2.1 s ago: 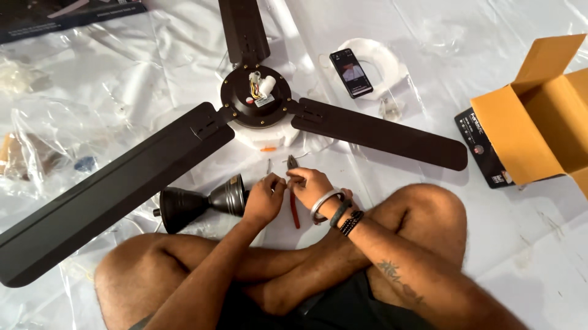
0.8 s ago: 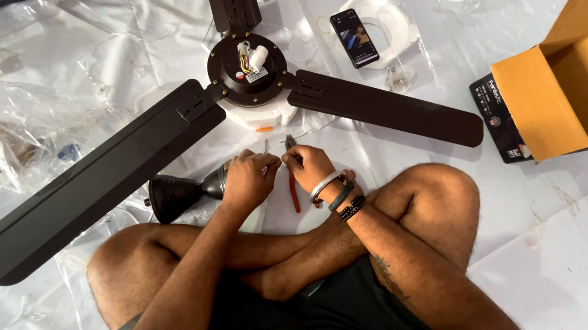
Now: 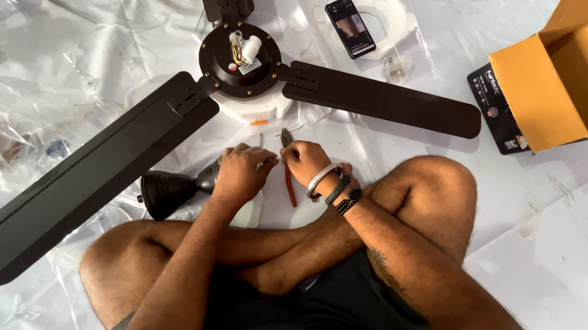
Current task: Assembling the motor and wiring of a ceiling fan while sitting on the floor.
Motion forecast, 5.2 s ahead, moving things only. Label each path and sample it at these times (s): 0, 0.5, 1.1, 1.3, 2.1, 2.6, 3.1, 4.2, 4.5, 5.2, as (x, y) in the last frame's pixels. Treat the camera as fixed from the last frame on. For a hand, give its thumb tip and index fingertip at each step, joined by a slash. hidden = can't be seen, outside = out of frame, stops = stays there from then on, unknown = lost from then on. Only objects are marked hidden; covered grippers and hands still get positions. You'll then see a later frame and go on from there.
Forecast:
left hand: (276, 164)/(272, 161) (275, 163)/(273, 161) (275, 162)/(273, 160) (274, 161)/(271, 160) (274, 161)/(271, 159) (276, 161)/(273, 161) (277, 159)/(272, 160) (269, 164)/(259, 164) (270, 160)/(257, 163) (273, 165)/(266, 164)
right hand: (282, 151)/(287, 158) (283, 150)/(289, 158) (282, 149)/(288, 162) (284, 147)/(288, 163) (282, 153)/(282, 151) (277, 151)/(277, 148) (277, 151)/(277, 147) (277, 154)/(282, 153) (274, 157)/(279, 156) (273, 162)/(269, 152)

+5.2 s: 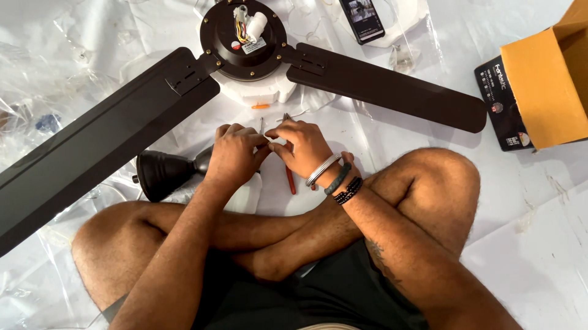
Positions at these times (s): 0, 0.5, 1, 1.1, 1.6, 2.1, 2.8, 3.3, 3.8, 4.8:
right hand: (271, 146)/(267, 136) (273, 140)/(277, 137) (275, 138)/(283, 140) (275, 136)/(284, 139) (279, 136)/(285, 143) (278, 135)/(285, 149) (277, 133)/(285, 148) (278, 138)/(278, 133) (278, 140)/(279, 138) (274, 136)/(273, 139)

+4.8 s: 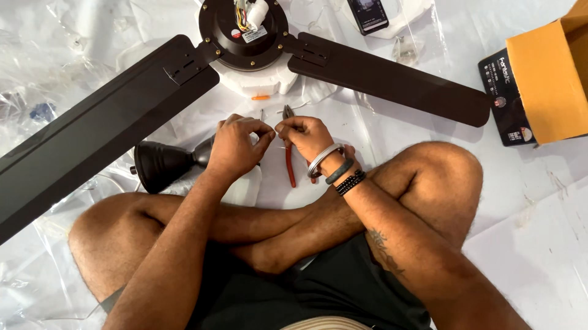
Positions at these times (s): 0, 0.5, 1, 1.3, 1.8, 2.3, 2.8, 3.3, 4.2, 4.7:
black downrod with two canopy cups: (191, 158) (191, 158) (191, 158) (191, 158) (191, 158) (191, 158) (191, 158) (191, 158) (194, 147) (197, 146)
white electrical cable: (277, 137) (277, 139) (276, 143) (275, 141) (275, 140) (274, 141) (274, 141) (252, 138) (262, 134) (260, 133)
left hand: (271, 135)/(269, 136) (273, 137)/(269, 138) (274, 139)/(267, 141) (271, 135)/(267, 136) (272, 136)/(267, 138) (264, 142)/(261, 128) (162, 109)/(162, 107) (123, 155)/(121, 147) (135, 167)/(132, 150) (136, 159)/(130, 148)
right hand: (279, 128)/(277, 131) (276, 128)/(278, 131) (276, 129)/(277, 133) (275, 128)/(277, 131) (274, 127)/(277, 131) (289, 114)/(290, 105) (321, 89)/(314, 112) (275, 131)/(275, 131) (262, 140)/(258, 133) (254, 135)/(252, 134)

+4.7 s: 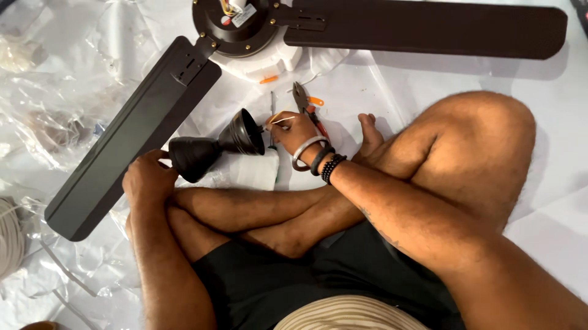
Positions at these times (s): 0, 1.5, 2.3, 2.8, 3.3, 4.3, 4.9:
white electrical cable: (278, 121) (275, 124) (270, 126) (267, 133) (273, 133) (269, 133) (267, 128)
left hand: (174, 166)/(171, 157) (176, 170)/(167, 170) (172, 172)/(166, 172) (173, 171)/(166, 172) (172, 172)/(167, 172) (173, 172)/(169, 172) (176, 171)/(171, 171)
right hand: (268, 126)/(267, 124) (265, 129)/(267, 125) (263, 132)/(261, 121) (260, 136)/(254, 126) (263, 148)/(260, 120) (260, 136)/(262, 133) (261, 143)/(255, 124)

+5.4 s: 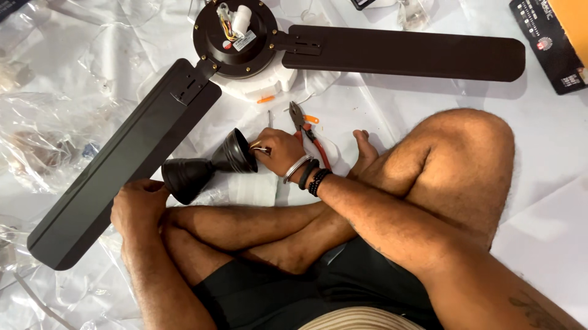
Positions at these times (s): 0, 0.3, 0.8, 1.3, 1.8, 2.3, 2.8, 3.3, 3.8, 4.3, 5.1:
white electrical cable: (258, 147) (259, 148) (253, 154) (252, 150) (250, 156) (251, 149) (252, 147) (253, 147) (252, 153) (255, 147) (259, 144)

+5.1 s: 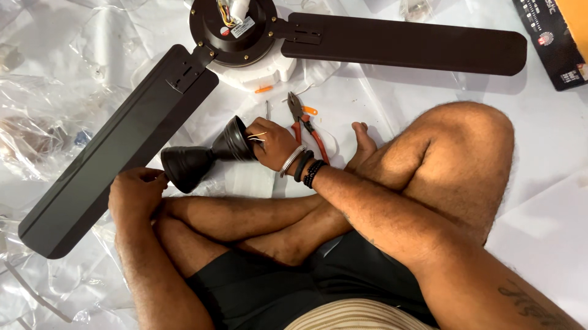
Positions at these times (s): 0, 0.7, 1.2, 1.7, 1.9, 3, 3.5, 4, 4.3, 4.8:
black downrod with two canopy cups: (211, 154) (211, 153) (211, 152) (213, 153) (211, 151) (211, 151) (210, 151) (216, 159) (211, 153) (186, 125)
white electrical cable: (255, 137) (258, 133) (259, 130) (260, 130) (261, 129) (259, 130) (258, 132) (256, 162) (259, 148) (72, 192)
left hand: (163, 177)/(160, 174) (165, 177)/(162, 173) (165, 179)/(160, 172) (167, 180)/(163, 171) (165, 181)/(161, 173) (167, 178)/(161, 171) (167, 176)/(161, 170) (163, 174)/(164, 169) (152, 170)/(157, 175) (78, 234)/(70, 243)
right hand: (256, 145)/(247, 135) (252, 142)/(249, 135) (249, 139)/(249, 133) (249, 135)/(251, 130) (250, 135)/(250, 130) (248, 133)/(249, 128) (254, 147)/(243, 126) (257, 164)/(257, 156) (256, 155)/(254, 146) (251, 130)/(244, 128)

